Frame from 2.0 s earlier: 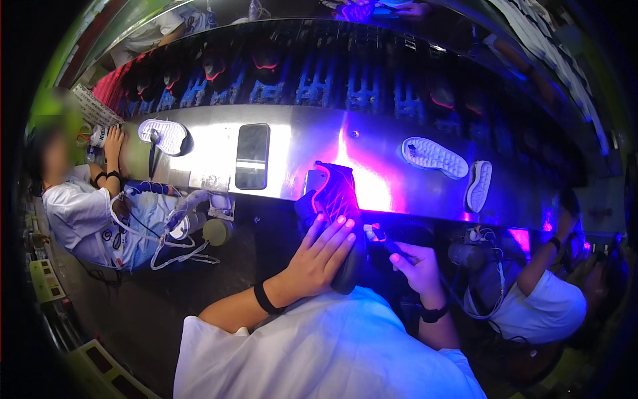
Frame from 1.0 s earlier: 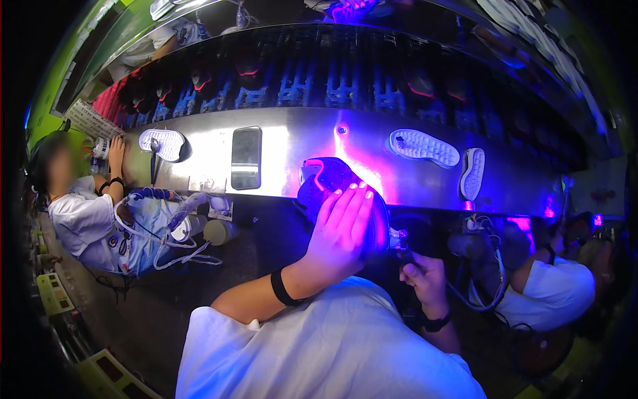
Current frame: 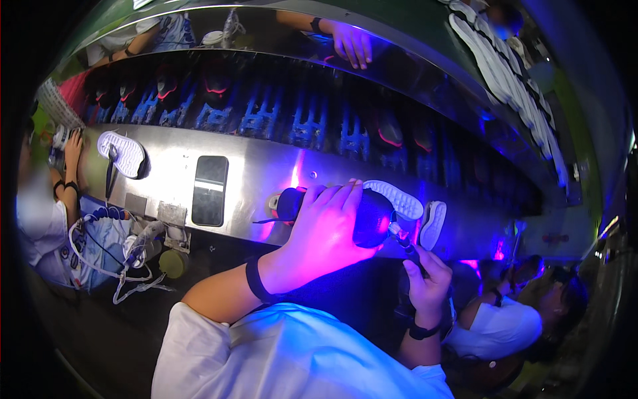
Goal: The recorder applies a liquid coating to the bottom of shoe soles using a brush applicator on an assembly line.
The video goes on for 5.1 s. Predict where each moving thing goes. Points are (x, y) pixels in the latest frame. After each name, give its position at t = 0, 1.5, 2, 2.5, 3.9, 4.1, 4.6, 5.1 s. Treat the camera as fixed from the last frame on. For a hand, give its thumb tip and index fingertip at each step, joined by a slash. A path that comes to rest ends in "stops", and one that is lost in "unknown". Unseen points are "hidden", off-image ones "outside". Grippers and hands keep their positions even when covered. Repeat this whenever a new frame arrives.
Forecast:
black brush applicator: (407, 246) (394, 257) (389, 294) (402, 308) (421, 259) (412, 262) (405, 220) (404, 241)
black shoe with red trim: (337, 211) (354, 272) (350, 263) (342, 271) (359, 262) (352, 267) (392, 257) (319, 148)
left hand: (373, 248)/(357, 180) (358, 295)/(358, 245) (356, 270)/(352, 234) (345, 260)/(336, 225) (336, 247)/(373, 274) (338, 256)/(371, 279) (387, 257)/(395, 217) (316, 129)/(302, 113)
right hand: (402, 262)/(411, 244) (396, 274)/(398, 256) (386, 307)/(385, 292) (402, 320)/(404, 303) (420, 272)/(425, 251) (408, 273)/(411, 258) (401, 243)/(406, 229) (401, 257)/(402, 245)

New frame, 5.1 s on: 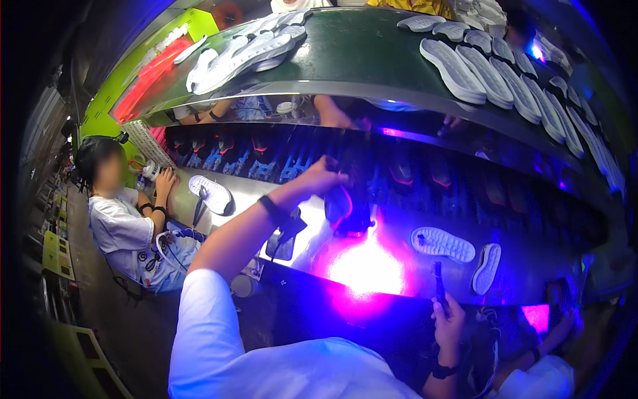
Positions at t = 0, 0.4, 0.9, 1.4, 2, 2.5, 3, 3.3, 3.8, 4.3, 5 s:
black brush applicator: (440, 287) (448, 285) (442, 279) (449, 278) (450, 285) (460, 302) (448, 302) (431, 290) (397, 274) (395, 290) (399, 312)
black shoe with red trim: (349, 195) (327, 158) (309, 153) stops
black shoe with red trim: (401, 170) (401, 170) (388, 163) (367, 156) (347, 158) stops
black shoe with red trim: (440, 174) (440, 174) (440, 174) (440, 174) (393, 228) (369, 272) (363, 268) (344, 286) (348, 293) (349, 292) (355, 293)
left hand: (343, 177)/(334, 164) (353, 143)/(347, 142) (408, 170)/(401, 170) (397, 158)/(391, 160) (364, 229)/(365, 222) (393, 301)/(421, 275) (377, 291)/(365, 231) (370, 317)/(355, 265) (349, 329)/(354, 317) (348, 333)/(357, 319) (351, 330)/(363, 313)
right hand: (432, 304)/(438, 292) (443, 301)/(449, 288) (436, 296)/(443, 283) (443, 294)/(450, 283) (444, 301)/(448, 292) (454, 317)/(459, 304) (444, 316)/(448, 305) (428, 304)/(434, 291) (400, 286)/(403, 275) (396, 302)/(400, 289) (399, 325)/(401, 314)

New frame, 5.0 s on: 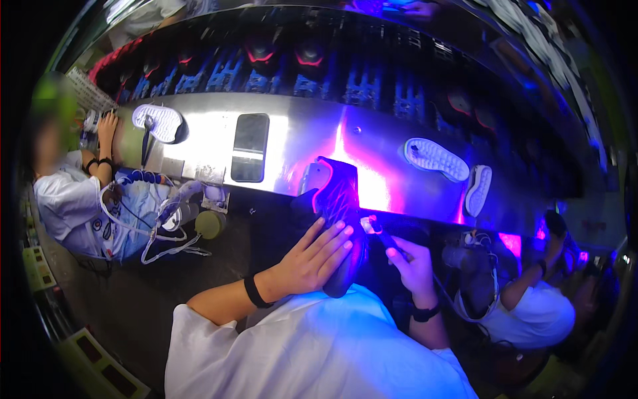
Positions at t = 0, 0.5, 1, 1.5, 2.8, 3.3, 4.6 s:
black brush applicator: (385, 237) (400, 256) (405, 264) (425, 266) (450, 196) (446, 212) (452, 261)
black shoe with red trim: (337, 217) (345, 216) (356, 215) (380, 208) (399, 201) (408, 224) (404, 213)
left hand: (334, 263)/(348, 242) (351, 260)/(366, 230) (373, 253)/(382, 215) (400, 232)/(406, 185) (383, 254)/(394, 172) (405, 263)/(410, 200) (410, 202)/(395, 175)
right hand: (387, 253)/(386, 240) (399, 268)/(400, 253) (404, 276)/(400, 261) (417, 280)/(421, 265) (450, 213)/(451, 194) (449, 233)/(450, 214) (453, 273)/(455, 256)

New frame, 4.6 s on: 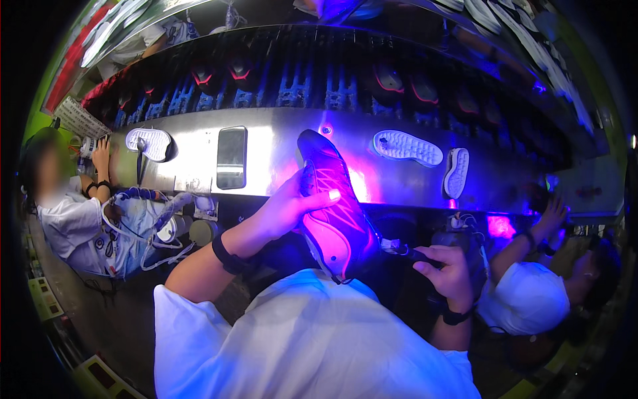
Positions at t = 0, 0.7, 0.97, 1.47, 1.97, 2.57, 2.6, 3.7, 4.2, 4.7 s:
black brush applicator: (411, 253) (430, 220) (418, 204) (412, 202) (402, 165) (429, 197) (403, 183) (427, 194) (435, 198) (423, 193)
black shoe with red trim: (334, 207) (357, 210) (352, 201) (347, 197) (381, 193) (315, 81) (250, 85) (279, 67) stops
black shoe with red trim: (389, 79) (389, 79) (389, 79) (389, 79) (389, 79) (389, 79) (389, 79) (333, 72) (327, 65) (327, 65)
black shoe with red trim: (425, 91) (425, 91) (425, 91) (425, 91) (425, 91) (425, 91) (425, 91) (425, 91) (416, 63) (381, 136)
left hand: (337, 196)/(334, 168) (327, 187)/(350, 202) (324, 191)/(359, 211) (331, 201)/(364, 217) (357, 185)/(360, 176) (318, 82)/(301, 72) (303, 82)/(290, 76) (327, 61)/(326, 60) (400, 76)/(381, 69) (341, 162)/(349, 142)
right hand: (413, 267)/(414, 249) (432, 236)/(437, 213) (427, 221)/(429, 197) (408, 215)/(410, 191) (401, 189)/(405, 175) (423, 213)/(425, 201) (420, 210)/(422, 198) (422, 209)/(425, 198) (429, 214)/(433, 203) (421, 210)/(424, 200)

